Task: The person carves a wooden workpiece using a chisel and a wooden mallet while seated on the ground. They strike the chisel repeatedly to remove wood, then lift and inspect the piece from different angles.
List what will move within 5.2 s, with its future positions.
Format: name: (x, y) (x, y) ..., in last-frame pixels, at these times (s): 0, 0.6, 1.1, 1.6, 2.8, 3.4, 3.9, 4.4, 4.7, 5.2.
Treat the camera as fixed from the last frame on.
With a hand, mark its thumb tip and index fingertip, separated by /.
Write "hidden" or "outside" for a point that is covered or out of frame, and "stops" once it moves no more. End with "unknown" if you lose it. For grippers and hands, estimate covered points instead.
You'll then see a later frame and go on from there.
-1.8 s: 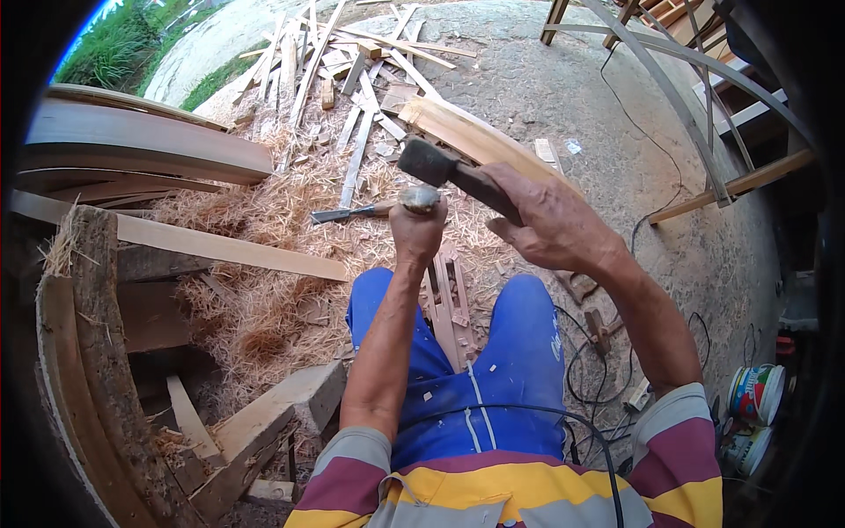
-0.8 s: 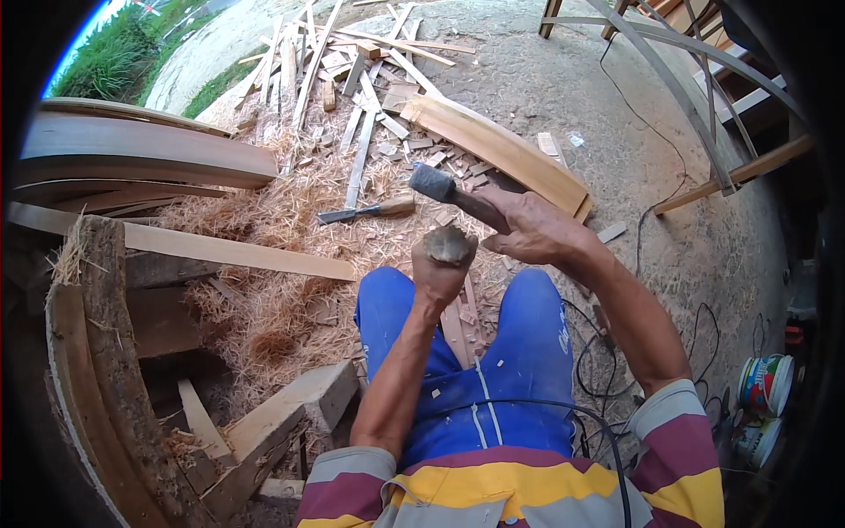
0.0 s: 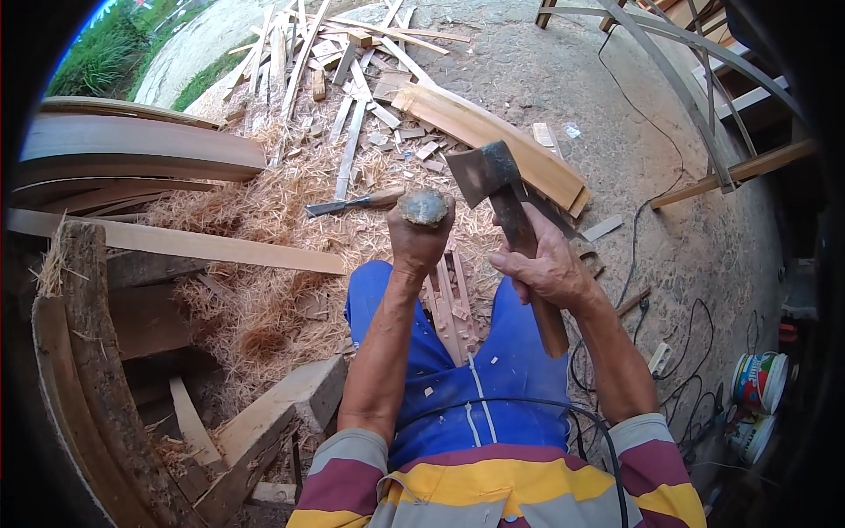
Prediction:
hatchet with wooden handle: (507, 211) (450, 174) (436, 170) (425, 76) (508, 225) (509, 227) (439, 189) (437, 186) (417, 103) (500, 199)
chisel with mushroomed handle end: (424, 219) (426, 212) (415, 206) (421, 201) (402, 210) (425, 218) (413, 219) (415, 215) (414, 210) (421, 207)
left hand: (451, 198)/(441, 208) (450, 170)/(445, 160) (439, 171)/(435, 174) (434, 163)/(429, 165) (436, 184)/(426, 201) (452, 196)/(443, 207) (432, 179)/(431, 179) (440, 185)/(435, 180) (439, 172)/(433, 176) (443, 188)/(436, 200)
right hand: (494, 253)/(497, 219) (477, 196)/(475, 177) (484, 190)/(475, 171) (458, 107)/(452, 89) (488, 250)/(489, 224) (494, 274)/(501, 221) (478, 214)/(469, 181) (483, 210)/(469, 181) (468, 138)/(460, 114) (489, 258)/(498, 201)

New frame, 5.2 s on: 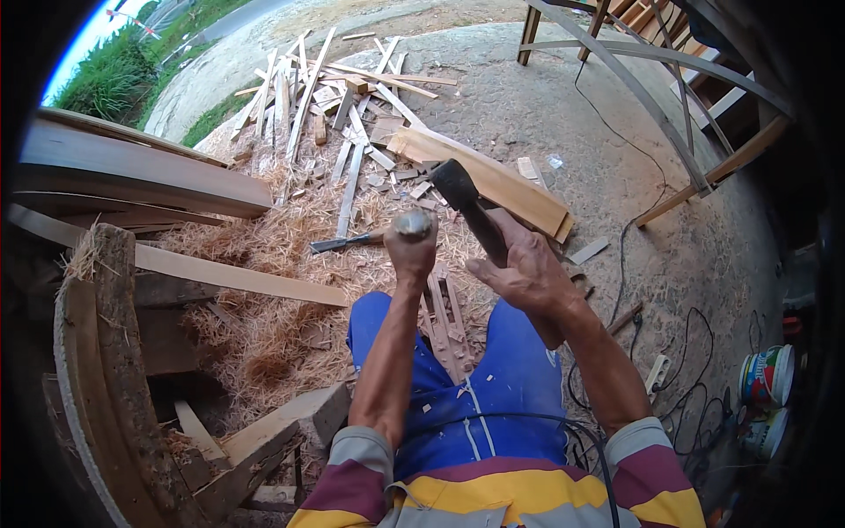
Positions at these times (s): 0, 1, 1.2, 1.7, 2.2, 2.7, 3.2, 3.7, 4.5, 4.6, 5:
hatchet with wooden handle: (478, 222) (508, 274) (512, 279) (508, 286) (494, 292) (454, 228) (661, 107) (430, 225) (493, 276) (495, 278) (516, 304)
chisel with mushroomed handle end: (415, 238) (416, 237) (400, 233) (393, 233) (413, 234) (411, 260) (410, 244) (400, 253) (403, 232) (403, 232) (422, 216)
left hand: (433, 220)/(427, 231) (429, 194)/(425, 200) (414, 198)/(404, 207) (415, 206)/(408, 222) (441, 214)/(430, 226) (430, 230)/(425, 221) (428, 229)/(420, 237) (427, 228)/(420, 229) (416, 188)/(406, 198) (418, 188)/(406, 199) (450, 218)/(430, 192)
right hand: (471, 272)/(477, 224) (491, 311)/(499, 267) (494, 319)/(502, 279) (487, 324)/(493, 292) (475, 332)/(483, 292) (466, 271)/(470, 221) (528, 112)/(562, 64) (464, 264)/(466, 223) (485, 316)/(492, 279) (486, 320)/(493, 282) (499, 335)/(511, 317)

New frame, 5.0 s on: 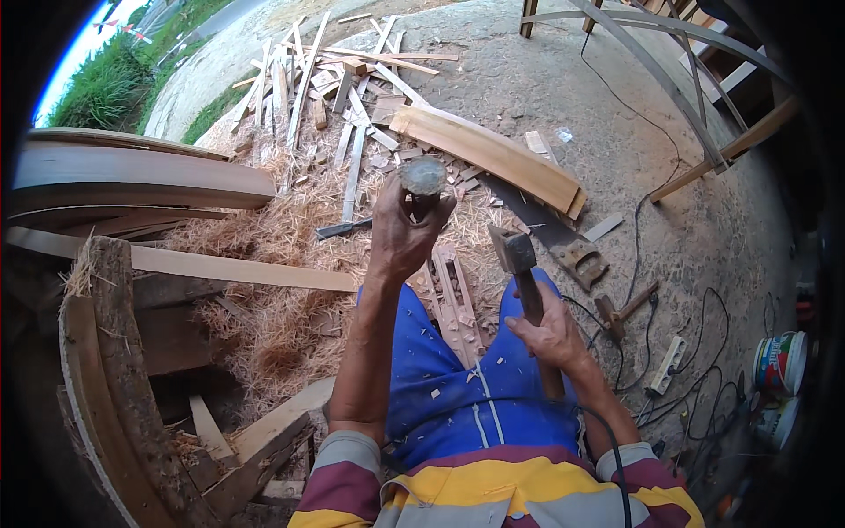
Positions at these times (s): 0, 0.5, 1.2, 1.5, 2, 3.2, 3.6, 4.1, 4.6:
hatchet with wooden handle: (526, 286) (520, 298) (521, 301) (487, 250) hidden (448, 235) (526, 276) (534, 292) (526, 302)
chisel with mushroomed handle end: (422, 198) (401, 219) (422, 240) (415, 251) (422, 239) (422, 260) (416, 209) (405, 213) (394, 224)
left hand: (452, 199)/(430, 173) (428, 191)/(417, 203) (446, 226)/(436, 231) (448, 243)/(439, 236) (448, 226)/(434, 229) (442, 210)/(433, 209) (430, 166)/(421, 171) (439, 193)/(418, 187) (422, 207)/(412, 220)
right hand: (508, 320)/(521, 301) (507, 333)/(514, 306) (504, 340)/(510, 312) (487, 295)/(504, 242) unknown

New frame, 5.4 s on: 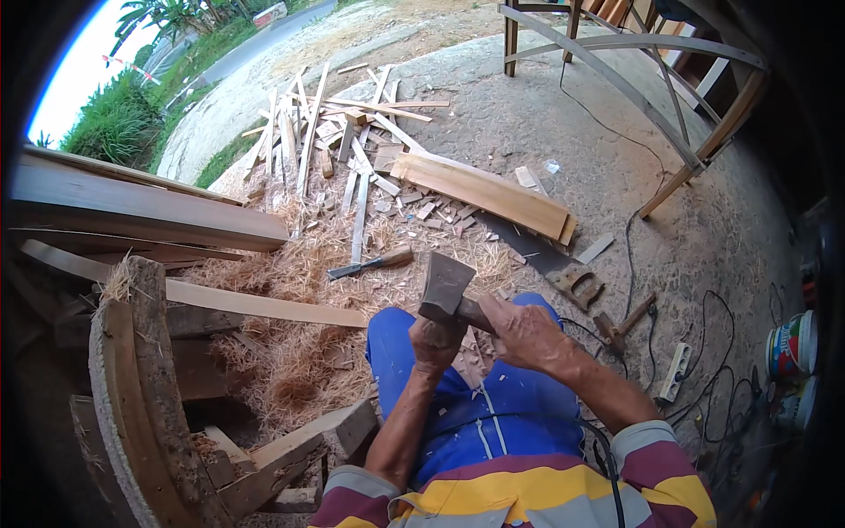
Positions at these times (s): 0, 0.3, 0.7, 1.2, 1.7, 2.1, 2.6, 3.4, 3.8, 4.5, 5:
hatchet with wooden handle: (467, 309) (445, 273) (517, 316) (501, 321) (452, 292) (423, 175) (400, 120) (465, 208) (447, 207) (412, 174) (413, 136)
chisel with mushroomed handle end: (438, 330) (400, 251) (391, 251) (394, 272) (401, 246) (411, 252) (410, 255) (393, 247) (412, 251) stops
left hand: (463, 321)/(455, 308) (408, 217)/(408, 220) (421, 223)/(411, 242) (416, 249)/(409, 259) (419, 216)/(410, 220) (420, 216)/(417, 222) (418, 224)/(413, 231) (407, 219)/(404, 227) (425, 220)/(423, 228) stops
right hand: (491, 332)/(484, 307) (462, 310)/(466, 286) (508, 342)/(515, 315) (495, 347)/(500, 318) (458, 322)/(457, 290) (431, 208)/(434, 178) (416, 149)/(415, 134) (449, 224)/(455, 205) (443, 238)/(445, 207) (428, 201)/(428, 178) (429, 161)/(425, 148)

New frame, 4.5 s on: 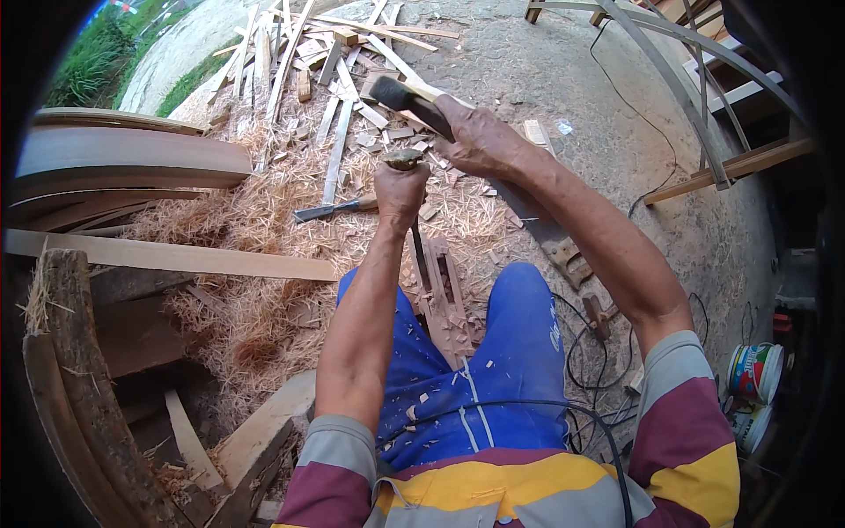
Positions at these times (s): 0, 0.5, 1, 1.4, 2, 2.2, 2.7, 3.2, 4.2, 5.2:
hatchet with wooden handle: (425, 111) (433, 65) (421, 96) (456, 23) (468, 53) (423, 187) (497, 277) (502, 214) (536, 317) (509, 331)
chisel with mushroomed handle end: (409, 202) (412, 206) (408, 215) (409, 224) (415, 231) (408, 232) (390, 339) (367, 313) (428, 303) (431, 311)
left hand: (427, 167)/(427, 173) (428, 171)/(425, 178) (427, 185)/(416, 190) (428, 190)/(419, 199) (437, 201)/(430, 214) (423, 201)/(416, 206) (440, 311)/(422, 318) (400, 286)/(389, 296) (460, 292)/(450, 296) (458, 288)/(450, 289)
right hand: (441, 148)/(444, 120) (450, 98)/(446, 82) (443, 125)/(442, 109) (446, 49)/(448, 32) (453, 85)/(456, 62) (457, 190)/(446, 179) (513, 301)/(514, 282) (508, 240)/(515, 226) (527, 359)/(547, 300) (520, 368)/(530, 340)

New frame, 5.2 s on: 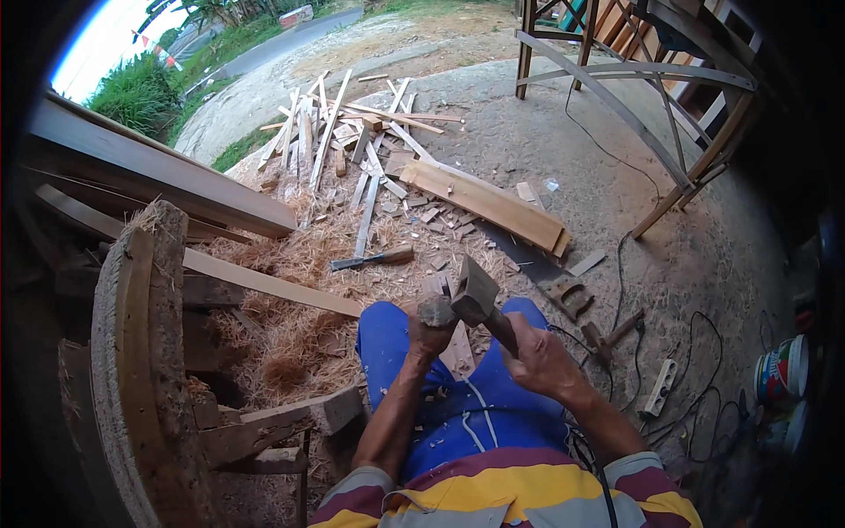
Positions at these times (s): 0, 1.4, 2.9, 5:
hatchet with wooden handle: (492, 317) (517, 306) (431, 208) (527, 279)
chisel with mushroomed handle end: (436, 317) (413, 250) (424, 257) (432, 262)
left hand: (456, 297)/(451, 299) (433, 230)/(426, 242) (437, 230)/(433, 233) (438, 241)/(423, 240)
right hand: (506, 350)/(511, 323) (499, 332)/(507, 316) (460, 215)/(449, 207) (510, 294)/(518, 287)

